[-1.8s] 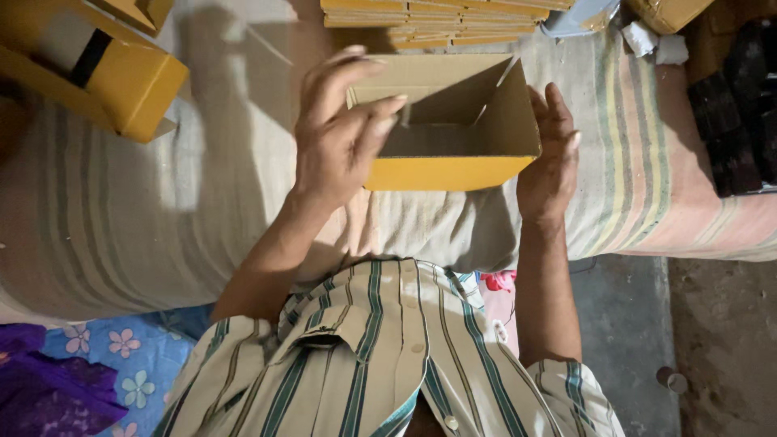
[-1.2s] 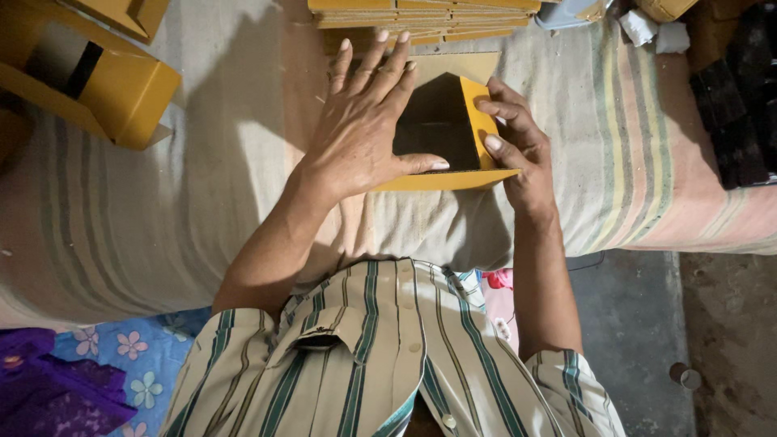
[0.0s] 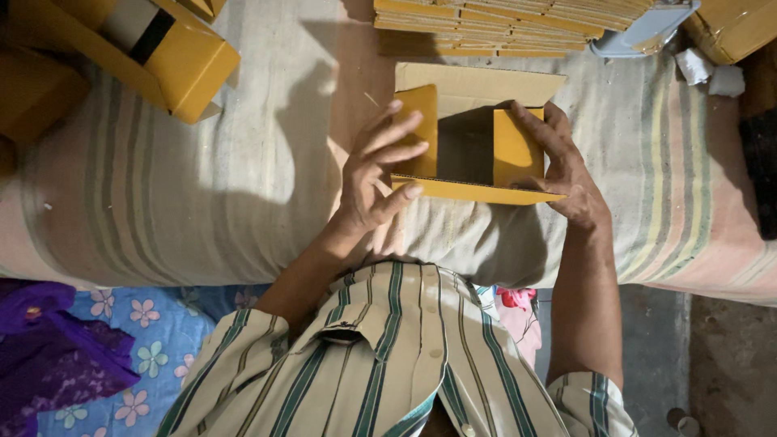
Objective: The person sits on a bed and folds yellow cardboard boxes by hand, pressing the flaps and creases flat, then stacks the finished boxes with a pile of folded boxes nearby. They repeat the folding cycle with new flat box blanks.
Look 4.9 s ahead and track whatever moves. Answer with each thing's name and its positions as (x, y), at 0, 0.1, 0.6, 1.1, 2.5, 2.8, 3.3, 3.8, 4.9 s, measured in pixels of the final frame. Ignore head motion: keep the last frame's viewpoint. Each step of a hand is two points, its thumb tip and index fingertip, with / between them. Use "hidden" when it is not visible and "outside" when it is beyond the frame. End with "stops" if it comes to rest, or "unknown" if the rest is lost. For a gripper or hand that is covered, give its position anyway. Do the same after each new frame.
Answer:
left hand: (424, 189)/(424, 145) (432, 191)/(432, 155) (424, 170)/(434, 156) (414, 153)/(401, 121) (402, 132)/(404, 79) (441, 144)/(409, 84) (513, 130)/(508, 85) (474, 101)/(456, 85) (436, 111)/(421, 88)
right hand: (505, 191)/(515, 107) (505, 192)/(514, 108) (593, 179)/(521, 134) (529, 166)/(545, 148) (385, 165)/(416, 94) (489, 129)/(529, 86) (525, 131)/(548, 97) (520, 135)/(543, 97) (490, 111)/(519, 83)

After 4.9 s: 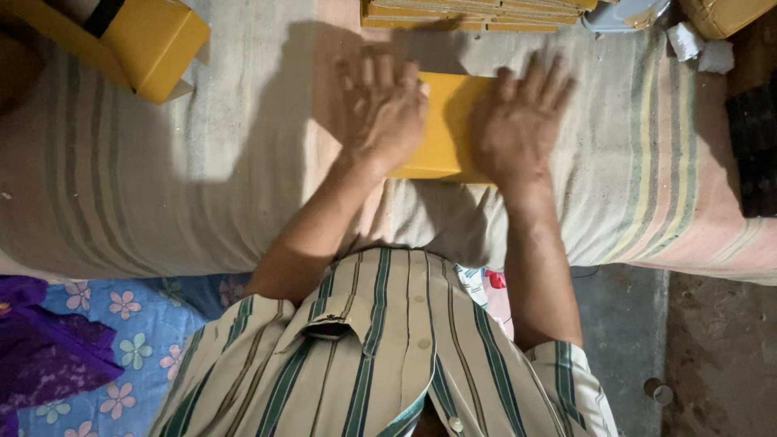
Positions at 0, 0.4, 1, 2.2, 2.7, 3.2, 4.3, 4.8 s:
left hand: (423, 89)/(407, 65) (423, 88)/(416, 82) (440, 92)/(452, 66) (442, 98)/(446, 76) (453, 119)/(448, 76) (438, 101)/(439, 88) (447, 84)/(448, 72) (435, 82)/(428, 83)
right hand: (479, 88)/(509, 59) (484, 80)/(495, 79) (454, 98)/(470, 90) (459, 92)/(476, 97) (472, 81)/(484, 84) (460, 105)/(467, 101) (465, 86)/(473, 93) (484, 73)/(494, 80)

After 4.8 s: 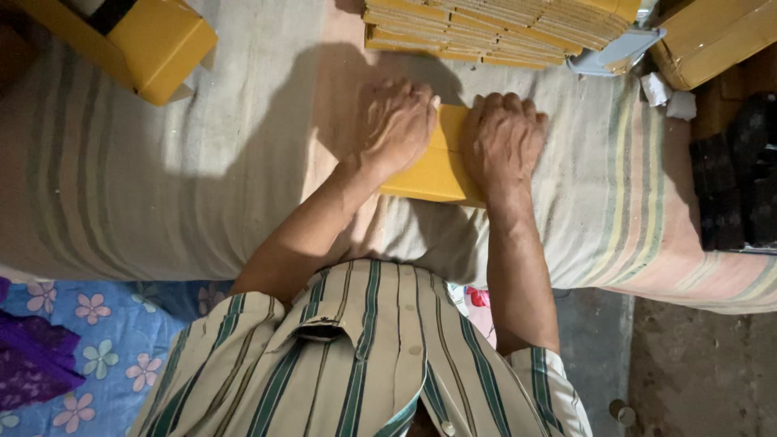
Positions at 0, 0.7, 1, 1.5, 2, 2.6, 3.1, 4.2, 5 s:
left hand: (430, 105)/(423, 106) (443, 111)/(437, 99) (441, 130)/(451, 79) (447, 158)/(451, 110) (425, 170)/(442, 116) (417, 181)/(425, 142) (384, 176)/(393, 147) (423, 132)/(416, 88) (429, 101)/(419, 105)
right hand: (478, 101)/(486, 109) (465, 108)/(473, 112) (460, 116)/(470, 97) (453, 140)/(467, 99) (434, 177)/(450, 125) (442, 174)/(450, 143) (491, 192)/(500, 170) (471, 140)/(500, 98) (474, 100)/(488, 111)

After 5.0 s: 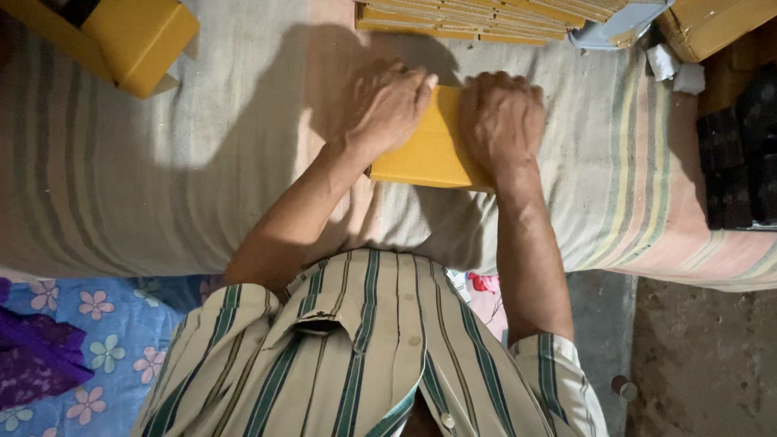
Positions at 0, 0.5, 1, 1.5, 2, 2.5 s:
yellow cardboard box: (449, 136) (447, 137) (453, 138) (451, 132) (446, 125) (454, 113)
left hand: (424, 83)/(415, 87) (433, 118)/(431, 66) (412, 193)/(430, 118) (386, 126)/(391, 91) (388, 108)/(392, 115) (406, 134)/(386, 69)
right hand: (472, 81)/(486, 91) (477, 115)/(500, 74) (445, 175)/(473, 105) (514, 136)/(514, 124) (516, 123)/(498, 129) (496, 169)/(525, 111)

